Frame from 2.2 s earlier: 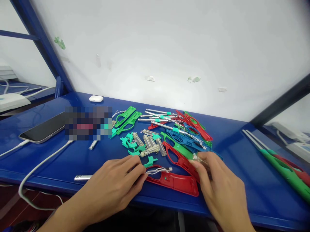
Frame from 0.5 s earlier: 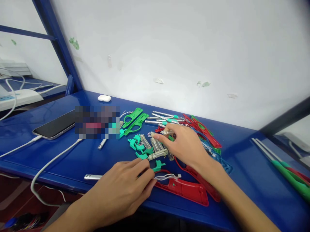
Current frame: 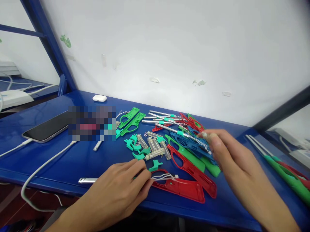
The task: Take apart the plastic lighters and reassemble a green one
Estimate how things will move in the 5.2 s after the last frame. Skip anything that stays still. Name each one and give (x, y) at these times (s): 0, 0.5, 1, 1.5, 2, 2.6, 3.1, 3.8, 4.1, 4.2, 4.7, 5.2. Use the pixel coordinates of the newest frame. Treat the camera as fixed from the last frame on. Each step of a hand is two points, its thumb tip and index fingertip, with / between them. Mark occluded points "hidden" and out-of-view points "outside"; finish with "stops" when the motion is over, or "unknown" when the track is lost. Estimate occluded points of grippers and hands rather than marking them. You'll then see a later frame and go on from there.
clear lighter fuel tank: (205, 137) (211, 165) (194, 164) (181, 159) (169, 164) (170, 170) stops
red lighter shell half: (180, 188) (180, 188) (180, 188) (180, 188) (180, 188) (175, 191) (191, 182) (184, 147) (181, 147) (181, 147) (178, 143) (180, 127)
red lighter shell half: (192, 169) (192, 169) (192, 169) (192, 169) (192, 169) (192, 169) (192, 169) (198, 177) (197, 177) (199, 173) (195, 165) (201, 137)
metal lighter nozzle with wires: (122, 179) (123, 177) (121, 176) (120, 173) stops
small red-handled screwdriver: hidden hidden hidden hidden (235, 183) (265, 204) (274, 205) (287, 206) (292, 207) (301, 209) (292, 200) hidden
left hand: (150, 180)/(149, 184) (148, 174)/(147, 180) (138, 170)/(143, 171) (136, 168)/(141, 171) (136, 167)/(141, 171) (137, 166)/(142, 169) (137, 166)/(142, 170) stops
right hand: (208, 136)/(198, 138) (205, 160)/(195, 168) (190, 158)/(182, 160) (172, 163)/(173, 160) (166, 163)/(168, 160) (180, 191)/(182, 188) (191, 178)/(194, 182) (188, 168)/(196, 167) (192, 172)/(200, 175) (194, 167)/(202, 170) (190, 161)/(195, 167) (201, 140)/(203, 144)

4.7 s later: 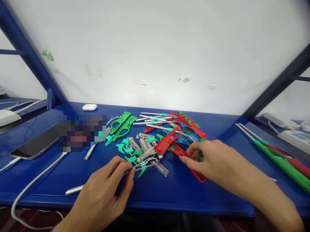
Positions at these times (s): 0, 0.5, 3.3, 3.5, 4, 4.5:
red lighter shell half: (167, 140) (170, 122) stops
red lighter shell half: (186, 160) (190, 132) (207, 136) (207, 136) (200, 135) (194, 123)
pile of lighter shells and nozzles: (181, 131) (181, 131) (181, 131) (181, 131) (185, 134) (183, 122)
green utility lighter: (280, 162) (280, 162) (267, 159) (259, 159) (259, 156) (256, 153)
small red-handled screwdriver: (272, 179) hidden outside outside outside outside
left hand: (129, 169)/(133, 172) (129, 169)/(133, 172) (184, 133)/(189, 142) (176, 189)/(186, 189) (186, 154)/(190, 129) (179, 133)/(185, 124)
right hand: (181, 157)/(187, 162) (190, 135)/(194, 139) (260, 142)/(261, 149) (240, 144)/(248, 149) stops

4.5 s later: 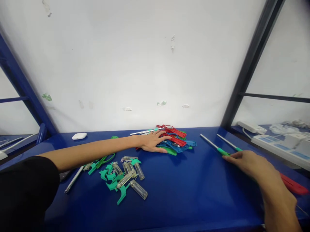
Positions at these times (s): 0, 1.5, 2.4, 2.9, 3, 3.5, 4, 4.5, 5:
green utility lighter: (237, 162) (159, 214) (151, 192) (153, 194) stops
small red-handled screwdriver: (300, 209) (226, 203) (179, 154) (175, 152) (176, 154) (183, 162) stops
left hand: (164, 152)/(169, 142) (110, 226)/(131, 211) (107, 216)/(119, 203) (107, 216)/(119, 205) (107, 216)/(119, 206) (103, 220)/(120, 206) (104, 223)/(121, 208) (104, 223)/(120, 206) (106, 221)/(121, 205)
right hand: (223, 155)/(231, 159) (164, 217)/(160, 217) (177, 126)/(188, 159) (168, 131)/(180, 160) (170, 134)/(178, 161) (182, 151)/(187, 146) (189, 152)/(189, 144) (185, 156)/(187, 147) (185, 154)/(189, 145)

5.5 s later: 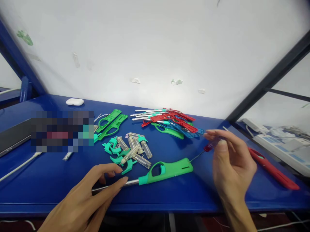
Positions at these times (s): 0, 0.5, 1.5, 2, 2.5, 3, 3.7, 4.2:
small red-handled screwdriver: (208, 148) (208, 147) (211, 144) (208, 163) (206, 160) (164, 144) (154, 141) (163, 145)
right hand: (214, 141)/(217, 132) (212, 140)/(222, 129) (220, 139)/(228, 127) (188, 160)/(190, 166) (190, 158)/(193, 166) (154, 145)/(154, 151) (146, 140)/(145, 146) (149, 145)/(150, 149)

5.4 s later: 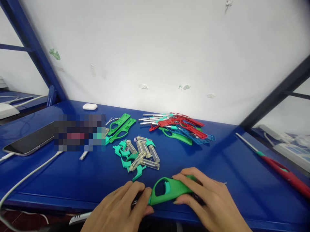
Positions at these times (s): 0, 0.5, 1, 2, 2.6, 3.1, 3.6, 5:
green utility lighter: (168, 189) (170, 186) (172, 184) (169, 184) (169, 187) (169, 185) stops
small red-handled screwdriver: (200, 199) (203, 201) (206, 197) (204, 200) (212, 227) (219, 226) (225, 225) (232, 220)
left hand: (142, 204)/(151, 192) (148, 192)/(147, 200) (144, 194)/(154, 186) (139, 196)/(153, 185) (134, 192)/(151, 182) (143, 188)/(151, 183) stops
right hand: (178, 190)/(172, 183) (186, 190)/(179, 175) (186, 190)/(180, 175) (183, 186)/(185, 175) (190, 200)/(181, 194) unknown

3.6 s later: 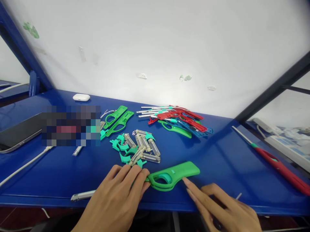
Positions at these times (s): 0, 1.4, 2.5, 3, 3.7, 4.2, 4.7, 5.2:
green utility lighter: (169, 178) (169, 179) (171, 188) (171, 192) (172, 194) (173, 195) (172, 193) (171, 193)
small red-handled screwdriver: (224, 215) (230, 209) (227, 210) (228, 211) (226, 209) (226, 199) (218, 195) (219, 194)
green lighter shell half: hidden hidden (178, 174) (174, 169) stops
clear lighter fuel tank: hidden hidden (191, 186) (191, 186) (191, 186) (193, 187) (191, 182) (193, 178)
left hand: (142, 184)/(149, 176) (143, 184)/(151, 176) (144, 182)/(152, 175) (140, 185)/(151, 180) (147, 185)/(154, 178) (150, 189)/(160, 184) (147, 185)/(159, 186) (149, 185)/(159, 187)
right hand: (201, 198)/(183, 182) (212, 188)/(199, 178) (198, 195)/(198, 185) (201, 198)/(193, 181) (204, 191)/(192, 179) (199, 188)/(194, 182) (198, 183)/(194, 178) (200, 181)/(197, 176)

